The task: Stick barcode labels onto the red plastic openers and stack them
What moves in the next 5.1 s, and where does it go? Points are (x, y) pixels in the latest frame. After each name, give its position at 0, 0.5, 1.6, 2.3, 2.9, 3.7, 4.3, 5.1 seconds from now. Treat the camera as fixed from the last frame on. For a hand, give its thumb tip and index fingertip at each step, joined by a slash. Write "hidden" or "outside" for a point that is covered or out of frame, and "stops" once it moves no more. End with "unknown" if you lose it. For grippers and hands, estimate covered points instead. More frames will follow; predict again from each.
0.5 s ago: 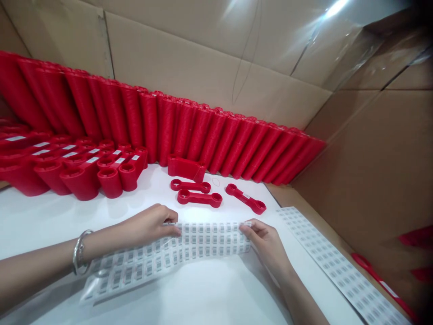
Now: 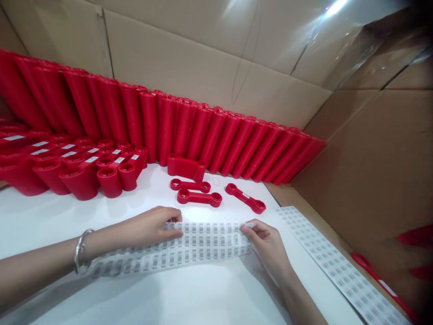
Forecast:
barcode label sheet: (175, 249) (168, 257) (188, 234) (159, 242) (135, 226) stops
bunch of red plastic openers: (199, 198) (199, 198) (199, 198) (199, 198) (199, 198) (203, 206) (221, 194) (213, 201)
left hand: (184, 232)/(176, 231) (196, 239)/(176, 237) (146, 221)/(137, 220) (127, 227)/(139, 210) (177, 237)/(192, 213) (184, 203)/(193, 200) (194, 201)/(199, 194) (204, 217)/(200, 222)
right hand: (240, 225)/(242, 234) (235, 230)/(238, 241) (249, 225)/(252, 235) (223, 224)/(227, 236) (221, 194)/(215, 190) (224, 216)/(214, 214) (231, 217)/(221, 213) (226, 222)/(222, 221)

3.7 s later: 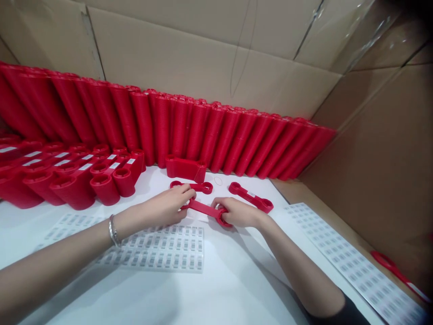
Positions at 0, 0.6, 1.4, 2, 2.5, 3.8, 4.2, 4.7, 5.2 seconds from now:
bunch of red plastic openers: (205, 209) (223, 196) (215, 204) (209, 209) (208, 209) (215, 206) (205, 219) (206, 218) (205, 222)
left hand: (184, 208)/(193, 204) (194, 206)/(199, 198) (205, 222)/(202, 229) (211, 208)/(206, 215) (208, 209)/(204, 215) (201, 215)/(192, 223) (194, 229)/(192, 234) (207, 211)/(201, 219) (211, 210)/(204, 219)
right hand: (228, 219)/(216, 218) (235, 221)/(224, 217) (230, 226)/(226, 225) (226, 231)/(223, 230) (225, 232)/(221, 231) (231, 225)/(221, 216) (228, 233)/(216, 227) (228, 230)/(220, 227) (227, 233)/(216, 229)

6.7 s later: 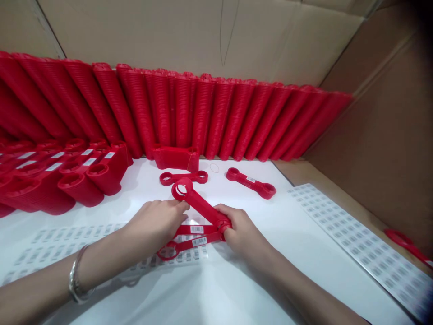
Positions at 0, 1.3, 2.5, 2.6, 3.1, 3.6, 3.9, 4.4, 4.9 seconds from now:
bunch of red plastic openers: (196, 221) (196, 227) (195, 226) (196, 224) (196, 223) (195, 226) (195, 228) (193, 234) (193, 236)
left hand: (183, 214)/(180, 219) (203, 205)/(198, 217) (183, 188)/(181, 180) (179, 187)/(182, 180) (184, 206)/(181, 212) (181, 213)/(177, 220) (193, 209)/(185, 218) (201, 209)/(197, 217) (204, 221)/(189, 214)
right hand: (225, 230)/(211, 226) (221, 232)/(207, 230) (224, 234)/(205, 229) (225, 233)/(206, 228) (227, 232)/(210, 227) (223, 233)/(211, 232) (223, 233)/(212, 233) (222, 238)/(210, 237) (220, 241)/(208, 240)

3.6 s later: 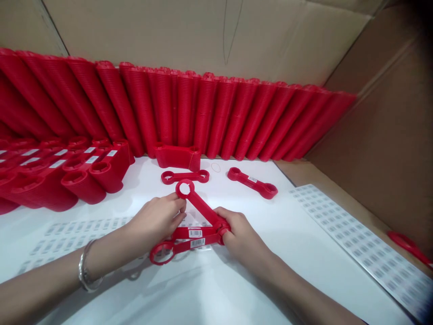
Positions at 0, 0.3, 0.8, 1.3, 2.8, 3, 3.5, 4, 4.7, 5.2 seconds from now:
bunch of red plastic openers: (196, 225) (196, 227) (194, 232) (194, 235) (196, 228) (195, 229) (191, 235) (191, 237) (197, 220) (193, 229)
left hand: (182, 211)/(178, 218) (194, 208)/(186, 217) (202, 208)/(198, 216) (205, 220)/(190, 213) (179, 209)/(175, 217) (192, 208)/(184, 217) (201, 209)/(196, 218) (203, 214)/(186, 204) (175, 196)/(178, 199) unknown
right hand: (224, 232)/(212, 231) (224, 233)/(213, 232) (223, 237)/(211, 236) (221, 240)/(209, 239) (222, 235)/(208, 233) (221, 236)/(207, 233) (221, 240)/(206, 236) (219, 242)/(204, 240) (224, 233)/(206, 224) (220, 237)/(205, 233)

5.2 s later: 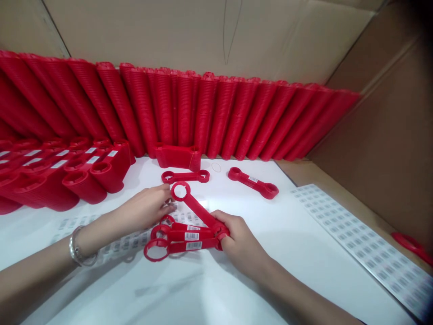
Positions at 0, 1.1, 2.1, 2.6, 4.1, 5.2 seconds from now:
bunch of red plastic openers: (193, 229) (192, 233) (192, 232) (197, 219) (192, 233) (189, 234)
right hand: (220, 237)/(205, 233) (220, 241)/(206, 236) (220, 239)/(198, 231) (226, 233)/(206, 222) (221, 241)/(206, 235) (218, 243)/(197, 234)

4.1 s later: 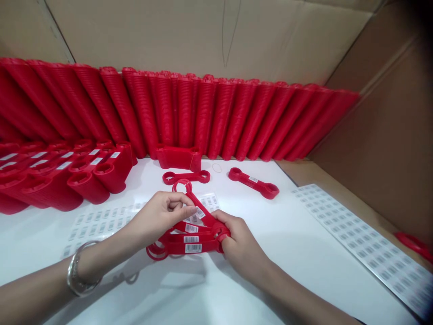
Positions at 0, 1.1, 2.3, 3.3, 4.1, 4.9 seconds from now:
left hand: (199, 207)/(193, 216) (194, 202)/(180, 178) (169, 207)/(178, 199) (199, 207)/(195, 216) (199, 207)/(196, 214) (196, 205)/(183, 178)
right hand: (221, 240)/(206, 234) (218, 242)/(198, 232) (219, 241)/(202, 238) (221, 242)/(210, 238) (219, 243)/(205, 237) (217, 246)/(203, 243)

